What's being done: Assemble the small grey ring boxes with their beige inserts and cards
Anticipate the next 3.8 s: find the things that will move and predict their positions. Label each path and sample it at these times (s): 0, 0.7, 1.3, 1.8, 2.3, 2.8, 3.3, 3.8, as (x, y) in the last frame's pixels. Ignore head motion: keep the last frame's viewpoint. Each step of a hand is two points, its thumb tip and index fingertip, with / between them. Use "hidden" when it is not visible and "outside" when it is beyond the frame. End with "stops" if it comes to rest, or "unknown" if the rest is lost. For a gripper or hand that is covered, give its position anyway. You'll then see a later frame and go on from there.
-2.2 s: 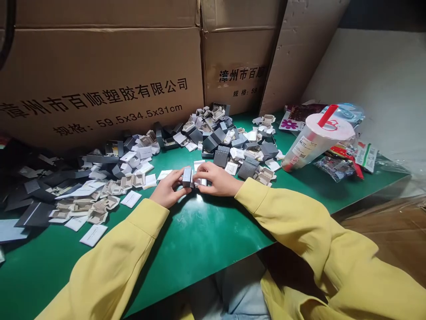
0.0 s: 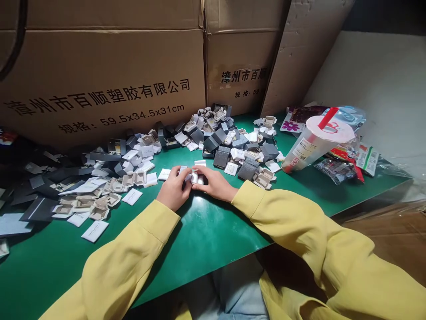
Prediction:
left hand: (189, 181)/(192, 172) (186, 186)/(189, 179) (187, 184)/(188, 180) (187, 185)/(188, 181) (188, 184)/(190, 181) (188, 179)/(185, 179) (190, 177)/(187, 166) (194, 184)/(196, 169)
right hand: (193, 187)/(191, 172) (194, 187)/(191, 179) (193, 188)/(192, 187) (192, 190)/(191, 186) (193, 188)/(192, 184) (195, 179)/(192, 167) (200, 179)/(191, 168) (198, 175)/(191, 169)

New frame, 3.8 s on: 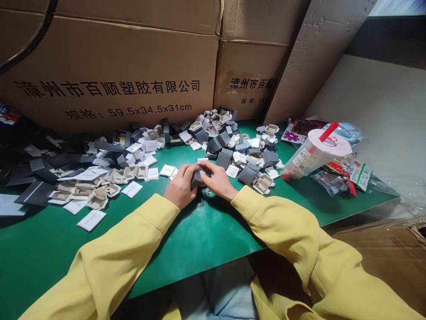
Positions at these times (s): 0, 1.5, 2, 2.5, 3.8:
small grey ring box with white lining: (196, 178) (192, 170) (194, 172) (179, 166) (188, 176)
left hand: (195, 182)/(200, 168) (193, 173)/(190, 163) (193, 175)/(190, 164) (183, 169)/(177, 159) unknown

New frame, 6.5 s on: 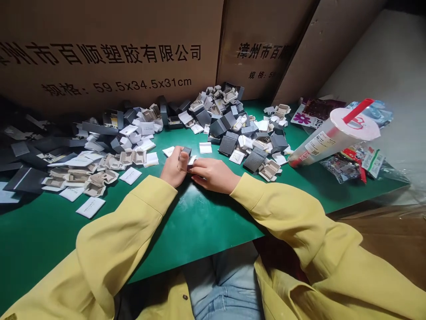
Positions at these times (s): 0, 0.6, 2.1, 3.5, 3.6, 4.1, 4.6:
small grey ring box with white lining: (188, 160) (192, 161) (196, 167) (193, 162) (193, 163) (194, 162) (190, 161)
left hand: (186, 152)/(188, 157) (185, 152)/(191, 155) (186, 153)/(200, 153) (199, 161)/(194, 151) (201, 162)/(194, 152) (202, 163)/(195, 153) (198, 161)/(193, 153)
right hand: (193, 177)/(191, 176) (195, 163)/(191, 165) (196, 160)/(197, 161) (194, 173)/(193, 169) (194, 174)/(194, 170) stops

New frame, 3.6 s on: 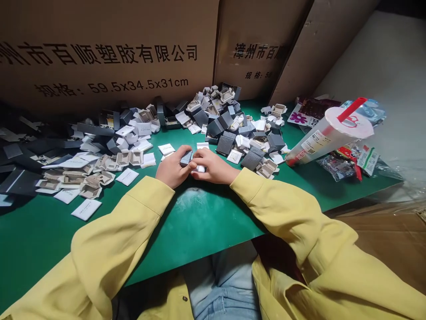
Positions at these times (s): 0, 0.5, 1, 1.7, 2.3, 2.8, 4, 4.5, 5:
right hand: (191, 174)/(191, 170) (191, 175)/(192, 171) (191, 175)/(192, 173) (198, 159)/(197, 148) (199, 161)/(199, 156) (199, 159)/(195, 153) (199, 161)/(197, 156) stops

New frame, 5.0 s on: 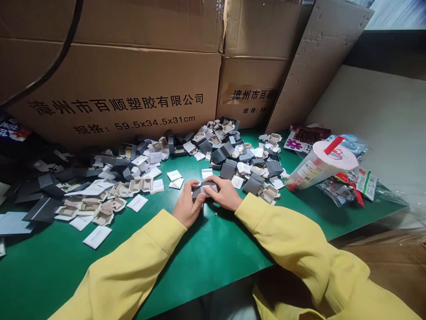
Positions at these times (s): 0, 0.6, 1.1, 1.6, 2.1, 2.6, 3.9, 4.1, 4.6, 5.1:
left hand: (203, 192)/(199, 184) (196, 190)/(189, 183) (194, 187)/(190, 183) (202, 188)/(202, 181) (208, 187)/(202, 175) (207, 188)/(198, 179) (208, 185)/(208, 170) (191, 195)/(192, 185) (156, 177)/(155, 165) (129, 167)/(119, 160)
right hand: (206, 188)/(204, 184) (205, 185)/(202, 181) (203, 193)/(199, 175) (209, 187)/(206, 176) (211, 183)/(210, 170) (206, 186)/(201, 181) (217, 173)/(207, 170) (198, 191)/(191, 187) (212, 180)/(208, 192) (205, 179)/(202, 180)

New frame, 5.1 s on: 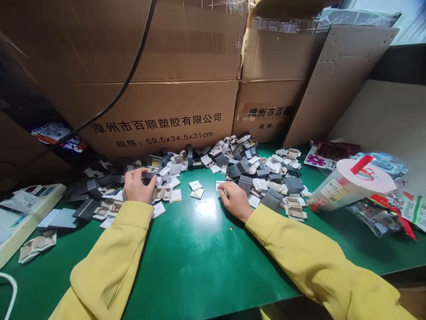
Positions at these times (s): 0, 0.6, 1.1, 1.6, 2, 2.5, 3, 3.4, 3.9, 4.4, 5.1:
small grey ring box: (147, 179) (206, 185) (210, 177) (211, 178) (209, 183) (209, 183) (207, 184) (210, 185) (214, 185) stops
left hand: (155, 175)/(148, 169) (207, 194)/(201, 190) (211, 184)/(203, 177) (218, 186)/(210, 171) (212, 178)/(210, 176) (210, 177)/(215, 179) (208, 176)/(211, 175) (210, 178)/(210, 176) (213, 180)/(214, 176) (212, 179)/(216, 176) (211, 190)/(216, 175)
right hand: (221, 191)/(218, 192) (219, 185)/(215, 178) (222, 182)/(219, 181) (221, 184)/(218, 183) (223, 181)/(219, 180) (220, 183)/(217, 180) (219, 180)/(222, 175) (224, 177)/(226, 177) (221, 179)/(222, 180) (219, 183)/(216, 185) (218, 183)/(218, 189)

